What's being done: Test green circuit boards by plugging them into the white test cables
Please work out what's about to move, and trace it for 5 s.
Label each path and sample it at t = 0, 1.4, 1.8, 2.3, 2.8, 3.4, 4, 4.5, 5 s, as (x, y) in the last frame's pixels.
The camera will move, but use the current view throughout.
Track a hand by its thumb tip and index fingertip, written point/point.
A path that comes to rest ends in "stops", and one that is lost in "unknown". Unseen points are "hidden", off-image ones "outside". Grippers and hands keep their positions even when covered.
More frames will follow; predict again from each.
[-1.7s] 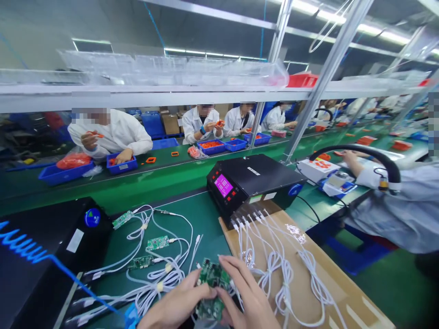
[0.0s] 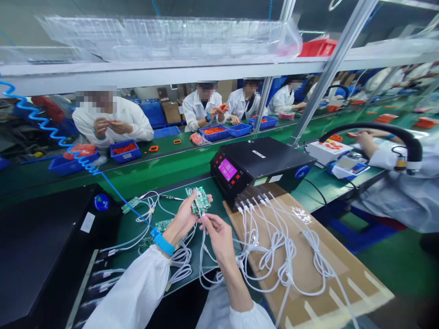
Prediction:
bunch of green circuit boards: (199, 200) (203, 196) (206, 197) (206, 199) (205, 198) (203, 201) (202, 201) (198, 199) (204, 212)
white test cable: (203, 247) (204, 252) (205, 252) (205, 254) (204, 252) (203, 251) (203, 254) (205, 246) (218, 260)
left hand: (198, 188)/(208, 194) (195, 185)/(188, 177) (200, 188)/(203, 189) (206, 192)/(202, 201) (206, 190)/(204, 197) (204, 192)/(204, 192) (201, 192)/(201, 193) (197, 189)/(197, 191) (209, 203)/(209, 202)
right hand: (203, 215)/(201, 215) (208, 214)/(207, 212) (210, 214)/(209, 213) (208, 216)/(207, 215) (206, 215)/(209, 212) (207, 217)/(208, 217) (201, 227)/(205, 223) (211, 228)/(211, 228) (219, 208)/(216, 197)

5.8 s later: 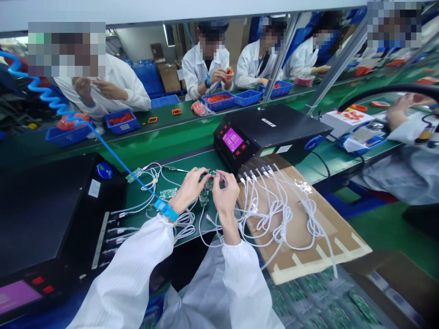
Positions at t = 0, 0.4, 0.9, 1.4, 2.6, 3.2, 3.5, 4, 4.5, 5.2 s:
bunch of green circuit boards: (207, 183) (206, 183) (207, 184) (206, 186) (203, 188) (192, 184) (193, 185) (203, 182) (195, 177) (197, 177)
white test cable: (217, 222) (216, 223) (216, 223) (216, 224) (214, 204) (203, 217) (199, 214) stops
white test cable: hidden hidden hidden hidden (209, 221) (209, 221) (209, 221) (211, 215) (213, 216) (216, 208)
left hand: (209, 175)/(210, 174) (210, 176)/(211, 175) (212, 177)/(213, 177) (211, 178)/(212, 178) (208, 176)/(208, 177) (197, 171)/(194, 162) (198, 171)/(195, 164) (207, 169)/(213, 170) (214, 183)/(202, 170) (209, 180)/(203, 172)
right hand: (218, 174)/(215, 171) (218, 174)/(215, 173) (218, 174)/(216, 174) (217, 175)/(214, 175) (207, 202)/(210, 193) (211, 192)/(208, 190) (208, 188)/(209, 188) (209, 195)/(213, 194) (212, 195)/(213, 193) (217, 209)/(214, 207)

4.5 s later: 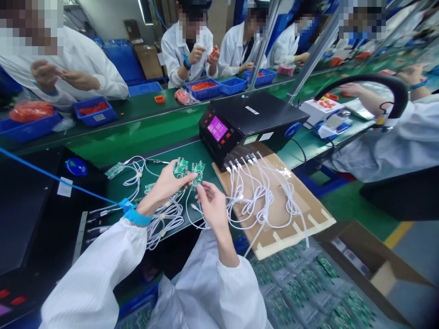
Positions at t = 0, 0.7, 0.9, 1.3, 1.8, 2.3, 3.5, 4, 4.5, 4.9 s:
bunch of green circuit boards: (181, 168) (183, 169) (183, 168) (185, 169) (186, 172) (187, 169) (197, 167) (196, 167) (202, 170) (202, 172)
white test cable: (201, 206) (204, 198) (204, 196) (205, 197) (207, 196) (206, 196) (206, 197) (205, 196) (219, 178) (220, 178)
left hand: (200, 173)/(188, 161) (196, 170)/(189, 163) (196, 171)/(191, 164) (197, 172)/(190, 163) (196, 178)/(190, 165) (198, 176)/(193, 164) (206, 171)/(199, 162) (205, 172)/(198, 162) (215, 175)/(199, 160) (218, 177)/(211, 175)
right hand: (199, 186)/(200, 183) (205, 199)/(202, 197) (204, 197)/(202, 194) (204, 197)/(201, 194) (207, 195)/(202, 193) (206, 194)/(203, 191) (208, 209)/(204, 210) (210, 204)/(206, 197) (217, 177)/(215, 171) (221, 175)/(219, 172)

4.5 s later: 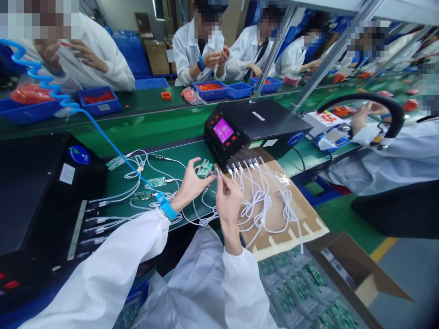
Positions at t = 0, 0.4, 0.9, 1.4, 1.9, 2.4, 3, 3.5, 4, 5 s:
bunch of green circuit boards: (204, 169) (205, 171) (208, 173) (210, 175) (212, 175) (207, 166) (209, 165) (216, 173) (230, 194) (231, 186)
white test cable: (221, 178) (222, 179) (223, 180) (224, 180) (225, 181) (220, 175) (202, 197) hidden hidden hidden
white test cable: hidden hidden hidden hidden hidden hidden (229, 202) (252, 191) (265, 196) (247, 198)
left hand: (217, 175)/(202, 159) (221, 177)/(214, 175) (216, 176)/(213, 178) (217, 179)/(216, 181) (216, 180)/(213, 183) (213, 174)/(210, 176) (215, 173)/(212, 171) (224, 180)/(221, 177) (242, 210)/(234, 206) (243, 203)/(241, 194)
right hand: (220, 177)/(218, 172) (223, 176)/(221, 172) (222, 175)/(220, 173) (223, 175)/(221, 173) (225, 174)/(221, 175) (221, 174)/(220, 170) (233, 199)/(221, 197) (248, 185)/(247, 181) (271, 182)/(273, 183) (250, 189)/(247, 193)

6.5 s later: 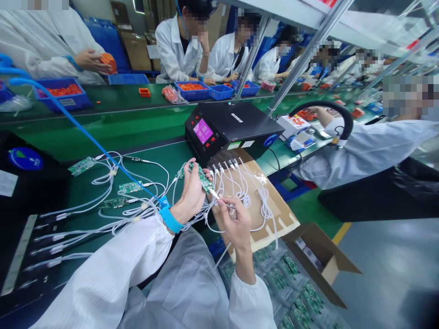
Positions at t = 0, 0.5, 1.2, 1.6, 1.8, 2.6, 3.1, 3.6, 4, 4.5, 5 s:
bunch of green circuit boards: (202, 178) (202, 179) (196, 172) (197, 170) (199, 167) (214, 177) (218, 180) (217, 181) stops
white test cable: (220, 200) (219, 202) (219, 202) (220, 202) (220, 201) (237, 188) (234, 187) stops
left hand: (198, 163)/(196, 159) (197, 165)/(196, 162) (199, 163)/(195, 158) (202, 163)/(197, 158) (204, 159)/(199, 156) (221, 169)/(216, 167) (226, 175)/(221, 172) (226, 176)/(221, 172) stops
right hand: (220, 201)/(218, 202) (219, 204)/(217, 203) (219, 204)/(217, 204) (219, 203)/(217, 204) (220, 201)/(217, 202) (245, 181)/(242, 183) (235, 182)/(230, 181) (234, 183)/(230, 182) (234, 183)/(230, 182) (232, 184)/(229, 180) (233, 185)/(230, 185)

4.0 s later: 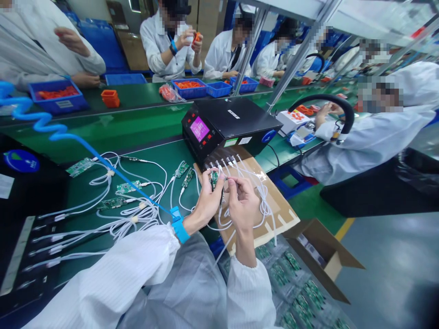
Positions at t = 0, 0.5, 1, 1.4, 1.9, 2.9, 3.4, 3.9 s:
bunch of green circuit boards: (215, 179) (214, 180) (213, 181) (216, 183) (215, 183) (209, 185) (205, 186) (205, 185)
white test cable: (230, 185) (229, 185) (229, 187) (230, 190) (229, 191) (214, 215) (213, 211) (212, 210)
right hand: (230, 180)/(226, 179) (229, 182)/(225, 177) (230, 183)/(227, 183) (232, 184)/(229, 184) (230, 187)/(228, 185) (213, 220)/(211, 221) (211, 215)/(209, 217) (210, 211)/(208, 214)

